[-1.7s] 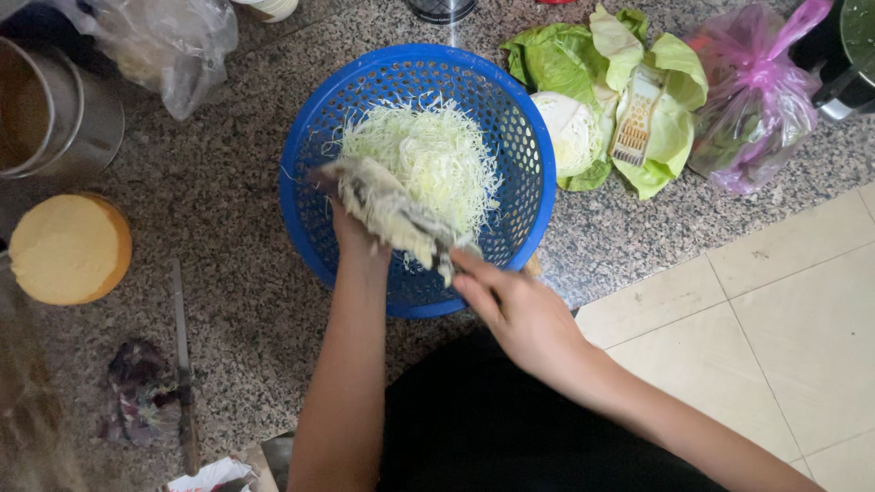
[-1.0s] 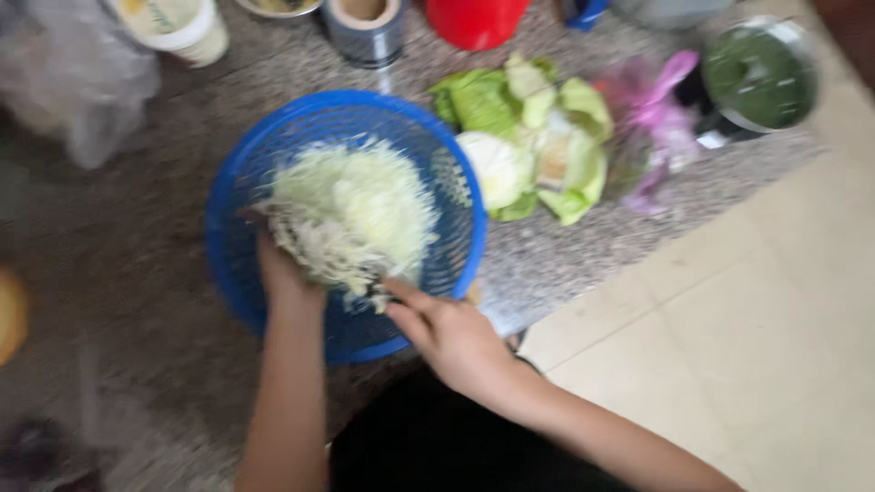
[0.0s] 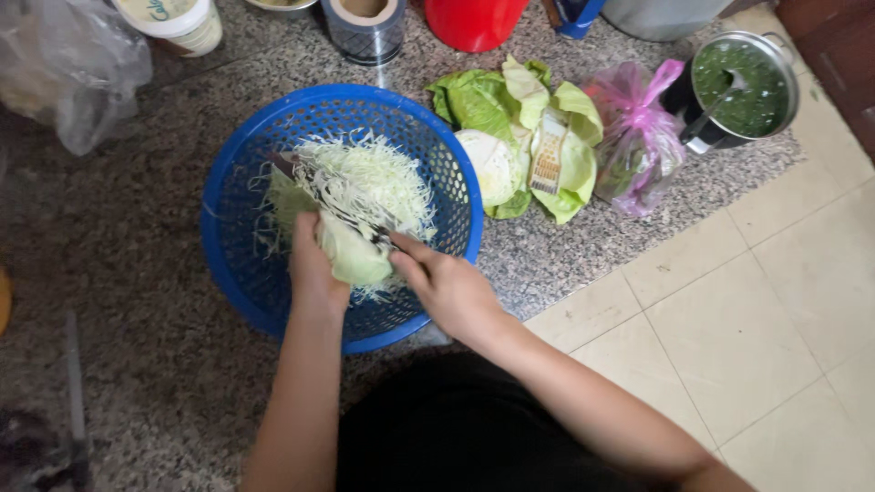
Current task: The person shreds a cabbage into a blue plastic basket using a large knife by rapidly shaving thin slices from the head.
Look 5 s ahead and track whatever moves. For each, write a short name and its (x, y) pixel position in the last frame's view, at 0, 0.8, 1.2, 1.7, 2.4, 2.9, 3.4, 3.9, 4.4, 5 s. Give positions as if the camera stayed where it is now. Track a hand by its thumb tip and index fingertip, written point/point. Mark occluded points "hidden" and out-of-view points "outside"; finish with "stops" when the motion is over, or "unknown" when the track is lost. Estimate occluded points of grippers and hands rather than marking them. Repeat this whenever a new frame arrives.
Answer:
large wooden-handled cleaver: (342, 205) (329, 205) (346, 190) (316, 261) (320, 239) (322, 248) (331, 221) (318, 252) (329, 199) (327, 240)
pale green cabbage wedge: (351, 249) (351, 248) (335, 232) (304, 235) (324, 249) (317, 240) (345, 243) (313, 245) (352, 241) (321, 234)
left hand: (302, 208)/(326, 193) (306, 213)/(334, 205) (292, 217)/(315, 198) (253, 217)/(290, 192) (275, 214)/(299, 190) (266, 210)/(297, 184) (295, 205)/(318, 188) (261, 210)/(293, 183) (303, 210)/(326, 191) (268, 201)/(294, 190)
right hand: (397, 259)/(396, 237) (387, 255)/(386, 235) (385, 285)/(389, 239) (388, 316)/(382, 282) (379, 286)/(376, 262) (393, 299)/(385, 278) (391, 269)/(387, 250) (380, 301)/(375, 275) (380, 244)/(379, 227) (397, 295)/(389, 268)

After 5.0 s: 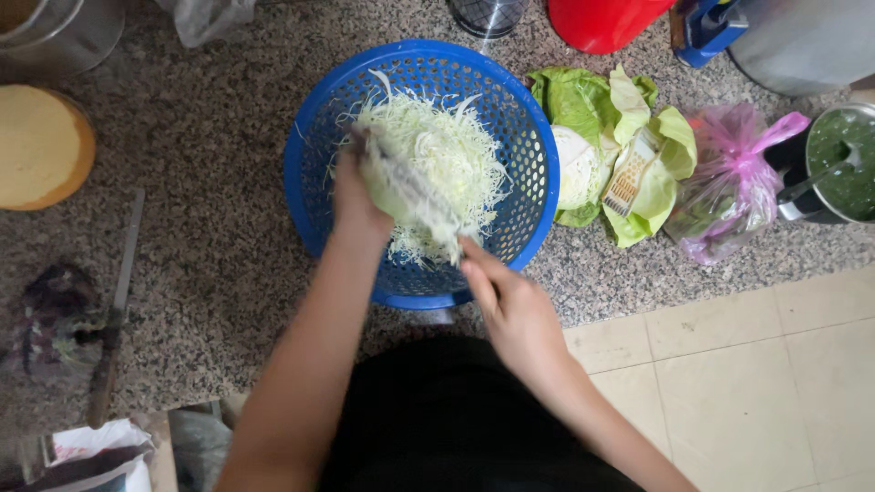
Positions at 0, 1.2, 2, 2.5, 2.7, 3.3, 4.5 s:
large wooden-handled cleaver: (416, 194) (396, 188) (403, 208) (418, 159) (410, 198) (422, 185) (401, 209)
pale green cabbage wedge: (391, 189) (391, 196) (379, 186) (414, 204) (386, 186) (391, 184) (377, 194)
left hand: (353, 141)/(380, 139) (339, 136)/(384, 117) (336, 150)/(377, 139) (379, 152)/(408, 141) (348, 149)/(380, 134) (356, 148)/(378, 140) (342, 143)/(378, 130)
right hand: (467, 268)/(463, 241) (449, 263)/(448, 234) (464, 287)/(463, 258) (462, 225)/(461, 208) (471, 277)/(466, 250) (479, 269)/(471, 245) (450, 274)/(448, 242)

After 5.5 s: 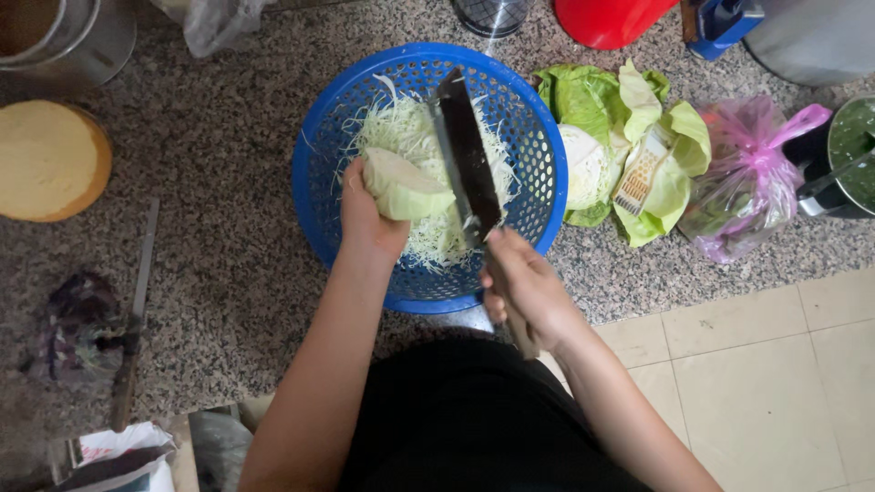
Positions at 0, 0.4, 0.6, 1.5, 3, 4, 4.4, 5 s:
large wooden-handled cleaver: (469, 164) (481, 146) (487, 140) (481, 174) (474, 163) stops
pale green cabbage wedge: (406, 187) (440, 205) (450, 215) (433, 210) (487, 227) (450, 220) (456, 221) (448, 192)
left hand: (358, 157)/(385, 144) (399, 189)/(394, 172) (424, 219)/(398, 185) (442, 228)/(417, 187) (493, 243)/(482, 192) (412, 195)/(455, 192) (413, 193)/(455, 182) (442, 178)/(434, 148)
right hand: (493, 236)/(492, 259) (487, 235)/(489, 244) (490, 235)/(492, 239) (505, 254)/(511, 208) (645, 163)/(635, 167) (454, 222)/(467, 194) (460, 242)/(467, 231) (471, 297)/(472, 298)

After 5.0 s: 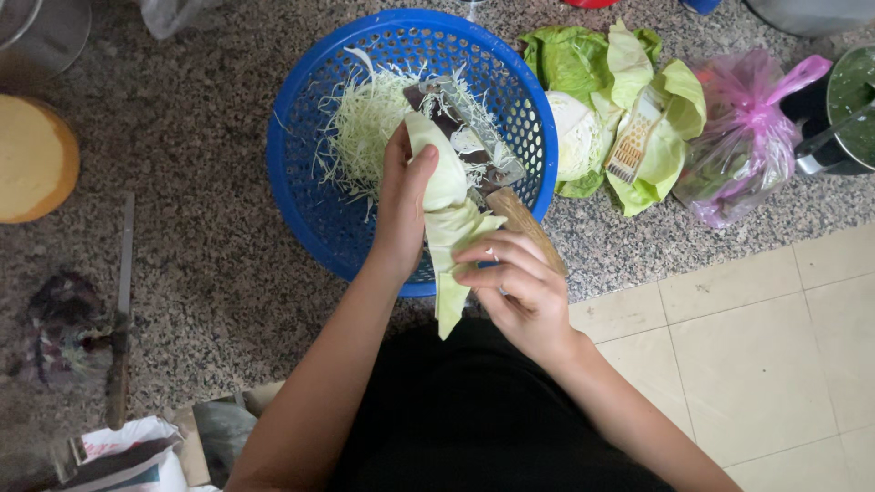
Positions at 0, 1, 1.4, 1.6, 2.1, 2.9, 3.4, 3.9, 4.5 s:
large wooden-handled cleaver: (468, 137) (468, 137) (468, 137) (468, 137) (468, 137) (455, 135) (418, 158) (404, 184) (413, 167)
pale green cabbage wedge: (436, 164) (415, 190) (416, 195) (419, 192) (422, 194) (396, 184) (398, 179) (384, 181) (404, 192)
torn pale cabbage leaf: (454, 253) (583, 68) stops
left hand: (427, 149)/(419, 118) (371, 149)/(417, 146) (380, 153)/(421, 155) (390, 155)/(423, 154) (391, 152)/(430, 153) (360, 152)/(398, 149) (369, 131)/(405, 123) (358, 141)/(394, 128) (365, 142)/(390, 133)
right hand: (464, 274)/(464, 275) (513, 182)/(543, 146) (465, 201)/(466, 183) (444, 201)/(446, 197) (628, 107)/(645, 92) (497, 233)/(515, 188) (468, 257)/(467, 220) (466, 266)/(458, 235) (466, 237)/(459, 210)

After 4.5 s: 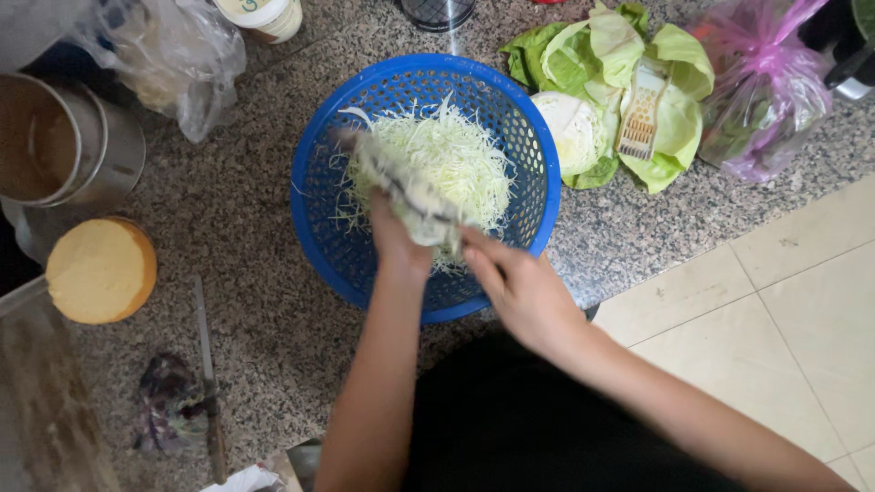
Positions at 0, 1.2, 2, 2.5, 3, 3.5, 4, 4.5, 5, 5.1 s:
large wooden-handled cleaver: (410, 195) (401, 209) (405, 184) (404, 180) (402, 205) (395, 194) (400, 181) (392, 219) (392, 209) (395, 179)
pale green cabbage wedge: (421, 215) (398, 212) (419, 215) (419, 218) (403, 219) (407, 218) (407, 218) (389, 215) (393, 219) (411, 220)
left hand: (374, 179)/(398, 163) (354, 184)/(385, 164) (367, 173)/(398, 155) (368, 181)/(404, 159) (359, 179)/(395, 156) (353, 178)/(391, 156) (365, 183)/(400, 164) (365, 186)/(404, 167) (352, 180)/(392, 165) (359, 181)/(400, 161)
right hand: (468, 251)/(462, 226) (466, 281)/(462, 248) (457, 255)/(454, 233) (453, 238)/(449, 211) (458, 265)/(454, 239) (455, 259)/(452, 237) (461, 235)/(454, 219) (458, 269)/(453, 263) (452, 274)/(449, 256) (452, 244)/(450, 226)

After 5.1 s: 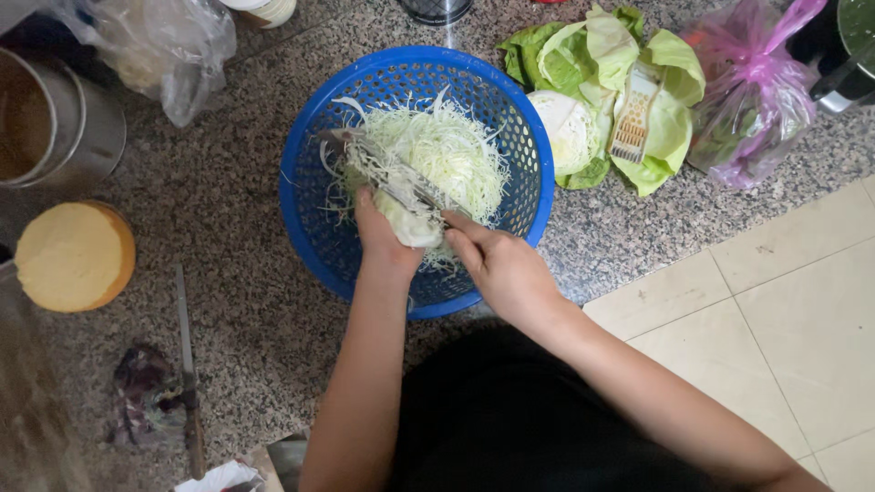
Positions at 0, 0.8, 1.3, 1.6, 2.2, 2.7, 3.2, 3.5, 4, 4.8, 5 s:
large wooden-handled cleaver: (394, 175) (388, 210) (395, 210) (396, 189) (390, 203) (408, 154) (386, 230) (390, 201) (390, 221) (385, 226) (393, 173)
pale green cabbage wedge: (409, 216) (388, 216) (393, 217) (400, 219) (392, 217) (407, 226) (382, 203) (394, 215) (378, 199) (377, 197) (408, 213)
left hand: (357, 177)/(398, 157) (344, 175)/(390, 149) (357, 181)/(395, 163) (354, 175)/(398, 154) (347, 173)/(392, 149) (372, 198)/(406, 179) (357, 182)/(393, 175) (359, 180)/(393, 165) (355, 178)/(391, 166) (361, 172)/(409, 153) (378, 183)/(409, 166)
right hand: (452, 241)/(448, 223) (452, 259)/(447, 237) (458, 272)/(452, 246) (454, 251)/(449, 234) (450, 259)/(447, 234) (460, 211)/(455, 198) (464, 301)/(453, 263) (462, 269)/(456, 246) (463, 289)/(454, 258) (458, 286)/(451, 252) (451, 237)/(446, 218)

